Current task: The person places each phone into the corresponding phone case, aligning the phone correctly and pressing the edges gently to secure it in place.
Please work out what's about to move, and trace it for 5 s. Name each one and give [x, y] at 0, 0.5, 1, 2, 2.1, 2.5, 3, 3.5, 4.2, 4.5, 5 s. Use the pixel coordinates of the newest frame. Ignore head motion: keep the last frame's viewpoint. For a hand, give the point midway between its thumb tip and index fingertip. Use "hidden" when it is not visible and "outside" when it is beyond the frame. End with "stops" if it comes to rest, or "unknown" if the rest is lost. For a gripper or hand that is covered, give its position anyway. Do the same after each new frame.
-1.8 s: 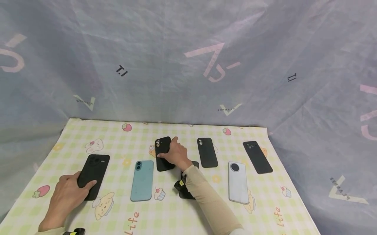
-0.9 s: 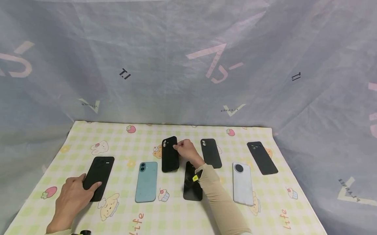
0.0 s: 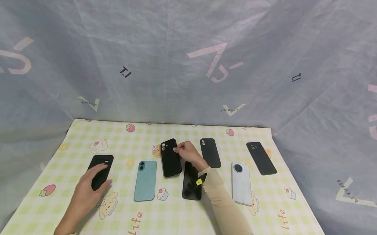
left hand: [109, 172] [135, 169] [142, 167] [145, 173] [145, 173] [145, 173] [146, 172] [145, 170] [144, 174] [144, 174] [142, 170]

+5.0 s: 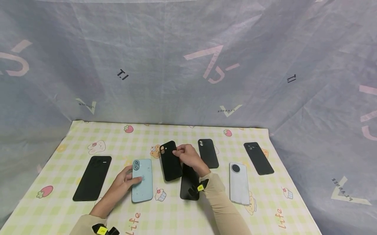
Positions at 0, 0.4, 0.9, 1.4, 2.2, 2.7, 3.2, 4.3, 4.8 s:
black phone case: [170, 161] [170, 161] [165, 160] [156, 165] [152, 166] [151, 169] [152, 169] [146, 165] [145, 163]
teal smartphone: [142, 180] [141, 176] [145, 172] [148, 169] [150, 169] [151, 169] [152, 169] [146, 165] [145, 163]
left hand: [140, 170] [137, 165] [137, 156] [140, 154] [141, 153] [142, 154] [148, 158] [140, 159] [138, 157]
right hand: [174, 154] [174, 153] [169, 153] [160, 157] [158, 159] [157, 159] [157, 160] [152, 170] [151, 170]

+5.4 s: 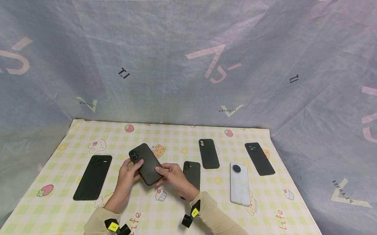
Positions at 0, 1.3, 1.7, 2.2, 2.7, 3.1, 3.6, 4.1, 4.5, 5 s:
black phone case: [147, 164] [147, 183] [147, 183] [147, 182] [147, 183] [147, 183] [147, 183] [148, 182] [148, 182] [145, 169]
teal smartphone: [147, 164] [147, 183] [147, 183] [147, 182] [147, 183] [147, 183] [147, 183] [148, 182] [148, 182] [145, 169]
left hand: [139, 158] [139, 166] [138, 169] [139, 166] [139, 166] [139, 167] [140, 167] [140, 166] [140, 166] [133, 157]
right hand: [154, 170] [158, 182] [158, 182] [158, 182] [158, 183] [158, 183] [160, 185] [160, 185] [159, 183] [158, 177]

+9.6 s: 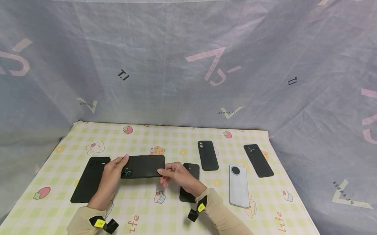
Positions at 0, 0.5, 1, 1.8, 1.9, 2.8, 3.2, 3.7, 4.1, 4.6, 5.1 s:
left hand: [129, 156] [130, 161] [132, 168] stops
right hand: [159, 176] [162, 176] [162, 175] [162, 176] [162, 176] [162, 177] [161, 176] [161, 173] [163, 166] stops

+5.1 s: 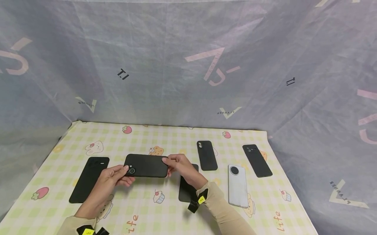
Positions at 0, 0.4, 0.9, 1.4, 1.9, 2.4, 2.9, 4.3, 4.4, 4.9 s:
black phone case: [146, 166] [145, 166] [145, 166] [145, 167] [146, 172] [145, 175] [145, 166] [143, 167] [143, 168] [144, 174]
teal smartphone: [146, 166] [145, 166] [145, 166] [145, 167] [146, 172] [145, 175] [145, 166] [143, 167] [143, 168] [144, 174]
left hand: [131, 169] [130, 169] [130, 168] [130, 168] [128, 167] [128, 165] [134, 161] [139, 163] [139, 164] [140, 169]
right hand: [163, 164] [163, 164] [163, 165] [165, 168] [158, 177] [163, 181] [155, 177] [155, 177] [160, 174] [182, 164]

